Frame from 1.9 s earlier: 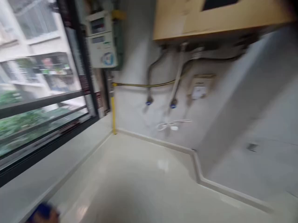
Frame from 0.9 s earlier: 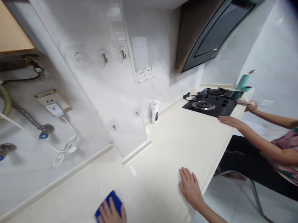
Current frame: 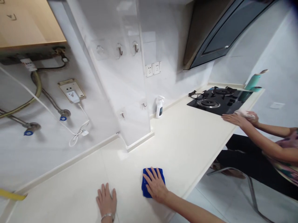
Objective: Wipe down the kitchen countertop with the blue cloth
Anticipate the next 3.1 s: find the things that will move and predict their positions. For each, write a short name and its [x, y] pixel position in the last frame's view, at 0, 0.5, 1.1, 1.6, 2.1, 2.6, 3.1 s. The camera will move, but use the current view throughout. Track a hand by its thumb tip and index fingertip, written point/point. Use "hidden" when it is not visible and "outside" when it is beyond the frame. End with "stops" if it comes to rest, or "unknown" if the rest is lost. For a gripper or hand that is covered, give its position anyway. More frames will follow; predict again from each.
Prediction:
blue cloth: [153, 182] [153, 183] [153, 182] [154, 181] [152, 182] [164, 161] [166, 158]
left hand: [112, 189]/[107, 183] [113, 190]/[107, 184] [113, 189]/[107, 184] [122, 194]/[122, 189] [163, 194]/[158, 184] [162, 184]/[162, 176] [124, 177]/[120, 174]
right hand: [148, 185]/[142, 174] [157, 185]/[153, 173] [167, 186]/[155, 177] [160, 178]/[156, 177] [153, 174]/[153, 172] [175, 150]/[174, 154] [173, 148]/[172, 147]

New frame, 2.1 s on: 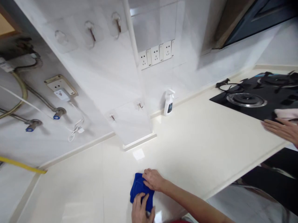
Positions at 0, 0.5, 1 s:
blue cloth: [142, 191] [160, 171] [162, 168]
left hand: [151, 206]/[148, 194] [152, 195]/[154, 187] [117, 177]/[115, 172]
right hand: [144, 182]/[145, 180] [176, 161]/[174, 163] [173, 158]/[173, 156]

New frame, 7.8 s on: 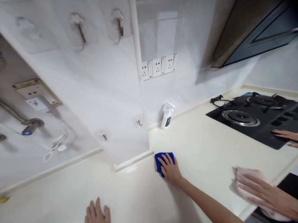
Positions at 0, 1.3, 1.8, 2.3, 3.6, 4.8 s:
blue cloth: [164, 163] [118, 214] [103, 175] [105, 156] [128, 179] [153, 174]
left hand: [105, 206]/[98, 199] [131, 219]/[127, 201] [109, 172]/[108, 164] [110, 153]/[111, 148] [135, 179]/[133, 169] [167, 182]/[159, 166]
right hand: [161, 166]/[158, 157] [187, 213]/[182, 199] [188, 215]/[183, 199] unknown

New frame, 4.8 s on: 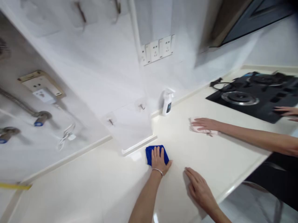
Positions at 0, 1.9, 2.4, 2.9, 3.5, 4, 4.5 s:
blue cloth: [156, 155] [108, 169] [111, 148] [111, 152] [116, 183] outside outside
left hand: [170, 161]/[161, 148] [115, 167]/[114, 158] [116, 145]/[116, 140] [117, 149]/[115, 143] [123, 181]/[121, 170] outside/[126, 208] outside/[85, 220]
right hand: [191, 184]/[184, 171] [179, 191]/[181, 177] unknown

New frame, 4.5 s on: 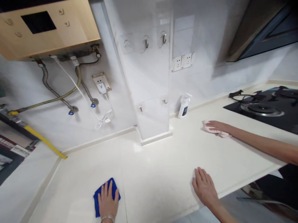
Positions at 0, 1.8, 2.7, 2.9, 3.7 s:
blue cloth: [107, 196] [117, 142] [142, 170] [166, 179] outside
left hand: [115, 191]/[111, 182] [124, 139]/[121, 136] [150, 172]/[149, 161] [180, 192]/[177, 173] outside/[74, 221]
right hand: [194, 180]/[195, 170] [195, 182]/[194, 169] [196, 180]/[195, 170] [198, 182]/[197, 172] [198, 185]/[197, 175]

